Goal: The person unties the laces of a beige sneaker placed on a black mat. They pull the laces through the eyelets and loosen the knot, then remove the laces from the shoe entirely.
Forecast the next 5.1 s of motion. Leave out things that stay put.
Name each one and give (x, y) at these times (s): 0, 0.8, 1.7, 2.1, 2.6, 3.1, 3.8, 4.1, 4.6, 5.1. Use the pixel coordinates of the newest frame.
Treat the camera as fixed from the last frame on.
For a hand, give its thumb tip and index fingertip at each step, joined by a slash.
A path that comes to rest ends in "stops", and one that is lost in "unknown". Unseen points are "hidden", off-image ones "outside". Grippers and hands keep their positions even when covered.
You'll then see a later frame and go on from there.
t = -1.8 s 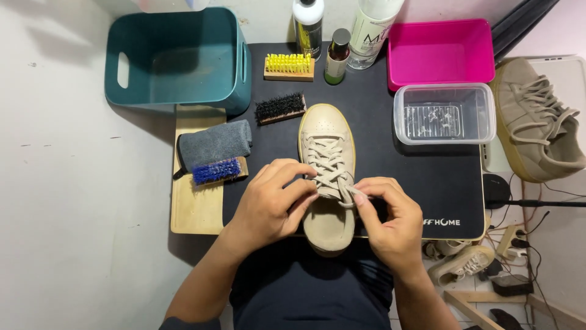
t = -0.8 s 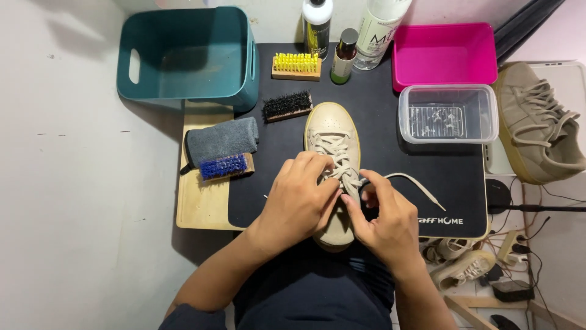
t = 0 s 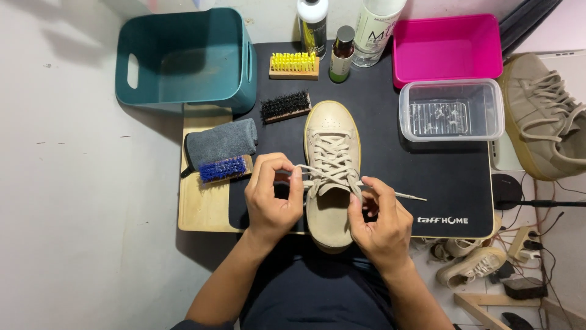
beige shoelace: (330, 167) (330, 167) (332, 167) (338, 162) (339, 166) (339, 167) (335, 168) (336, 168) (345, 165) (340, 164)
left hand: (296, 167)/(291, 169) (282, 164)/(281, 171) (294, 166)/(301, 163) (349, 186)/(345, 188) (328, 184)/(326, 192) (322, 186)/(322, 194) (317, 188)/(317, 193) (318, 189)/(316, 194) (357, 192)/(356, 189) (337, 198)/(337, 198)
right hand: (356, 194)/(365, 179) (358, 194)/(367, 179) (357, 193)/(368, 180) (356, 194)/(379, 176) (358, 194)/(359, 176) (354, 192)/(356, 179) (352, 195)/(352, 186) (356, 195)/(356, 188) (369, 197)/(370, 188) (368, 195)/(369, 186)

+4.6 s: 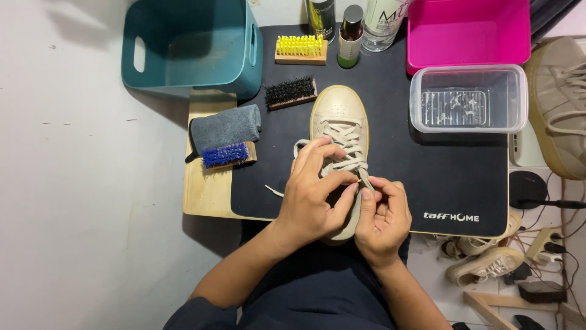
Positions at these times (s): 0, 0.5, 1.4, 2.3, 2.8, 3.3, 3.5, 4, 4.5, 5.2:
beige shoelace: (344, 154) (338, 153) (316, 153) (312, 155) (323, 160) (310, 150) (310, 148) (318, 156) (329, 155) (314, 148)
beige sneaker: (340, 165) (337, 163) (322, 164) (317, 166) (317, 166) (315, 166) (314, 164) (313, 165) (324, 170) (316, 166)
left hand: (355, 182)/(353, 180) (333, 188)/(333, 188) (304, 179)/(301, 164) (295, 177)/(291, 165) (296, 178)/(278, 163) (295, 179)/(286, 161) (297, 178)/(290, 163) (291, 175)/(293, 164) (316, 167)/(314, 165) (295, 165)/(294, 161)
right hand: (369, 188)/(371, 179) (367, 186)/(369, 177) (321, 181)/(327, 187) (325, 182)/(328, 189) (392, 184)/(387, 186) (303, 175)/(305, 179) (303, 173)/(307, 179) (398, 226)/(394, 240) (323, 187)/(342, 170) (319, 166)/(321, 170)

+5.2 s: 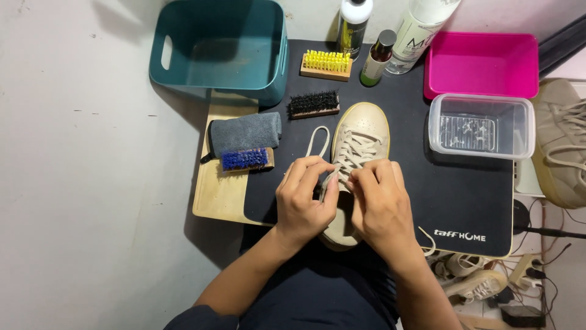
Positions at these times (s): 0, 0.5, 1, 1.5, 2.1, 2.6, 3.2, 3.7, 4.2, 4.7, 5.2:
beige shoelace: (352, 158) (351, 159) (355, 165) (355, 160) (355, 162) (354, 153) (354, 161) (368, 164) (361, 162) (374, 165) (365, 164)
left hand: (332, 173)/(333, 168) (333, 172)/(330, 171) (324, 171)/(320, 172) (329, 172)/(327, 173) (329, 175)/(325, 174) (328, 173)/(325, 172) (325, 172)/(323, 172) (361, 181)/(355, 172) (313, 151)/(312, 161) (374, 186)/(372, 184) (334, 170)/(333, 174)
right hand: (354, 176)/(355, 180) (358, 177)/(368, 168) (408, 193)/(406, 199) (379, 181)/(385, 175) (381, 220)/(389, 227) (337, 179)/(341, 170) (367, 208)/(366, 214) (365, 203)/(389, 207) (383, 194)/(386, 205) stops

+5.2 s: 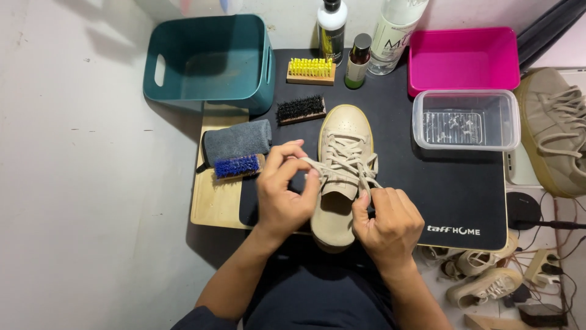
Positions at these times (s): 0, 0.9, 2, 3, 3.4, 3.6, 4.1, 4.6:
beige shoelace: (342, 163) (350, 162) (343, 161) (355, 160) (352, 157) (355, 161) (356, 165) (350, 161)
left hand: (313, 171)/(313, 174) (352, 182)/(352, 184) (320, 182)/(321, 185) (355, 179)/(354, 175) (351, 171)/(348, 174) stops
right hand: (367, 192)/(371, 202) (366, 191)/(370, 204) (359, 189)/(361, 177) (363, 192)/(369, 174) (369, 176)/(370, 174) (404, 193)/(406, 193) (492, 244)/(517, 210) (355, 198)/(356, 171)

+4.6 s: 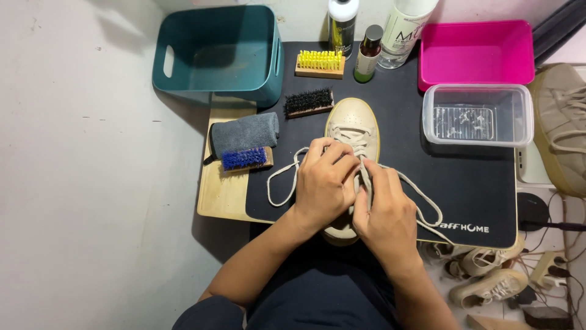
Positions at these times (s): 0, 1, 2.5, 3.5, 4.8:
beige shoelace: (359, 152) (363, 153) (349, 146) (347, 140) (340, 143)
left hand: (355, 162)/(355, 168) (362, 165)/(360, 165) (343, 155)/(340, 162) (358, 161)/(355, 167) (330, 174)/(322, 160)
right hand: (364, 190)/(365, 162) (372, 186)/(376, 171) (378, 180)/(378, 177) (373, 183)/(367, 160) (344, 160)/(344, 157)

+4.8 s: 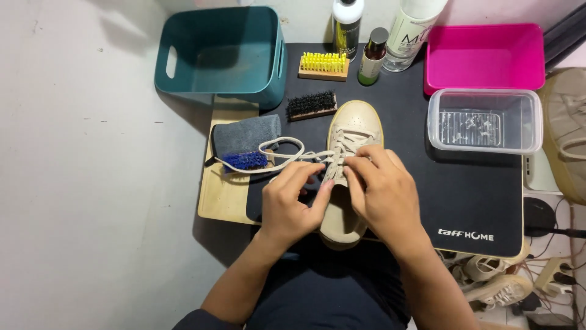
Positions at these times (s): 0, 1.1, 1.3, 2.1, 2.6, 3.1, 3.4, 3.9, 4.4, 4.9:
beige shoelace: (342, 149) (332, 147) (339, 151) (333, 148) (336, 155) (337, 157) (338, 159) (326, 152) (334, 152) (327, 144)
beige sneaker: (351, 174) (340, 174) (340, 174) (339, 174) (338, 172) (335, 175) stops
left hand: (332, 182)/(324, 167) (317, 175)/(316, 171) (315, 175)/(313, 173) (312, 177)/(310, 174) (312, 176)/(309, 176) (313, 175)/(314, 158) (315, 178)/(318, 164) (302, 174)/(305, 164) (320, 180)/(314, 162) (315, 176)/(313, 157)
right hand: (346, 167)/(346, 164) (330, 162)/(334, 166) (352, 169)/(359, 177) (325, 168)/(329, 168) (351, 192)/(355, 194) (347, 197)/(347, 202) (362, 197)/(363, 201) (371, 254)/(372, 260) (389, 191)/(386, 197) (332, 163)/(332, 165)

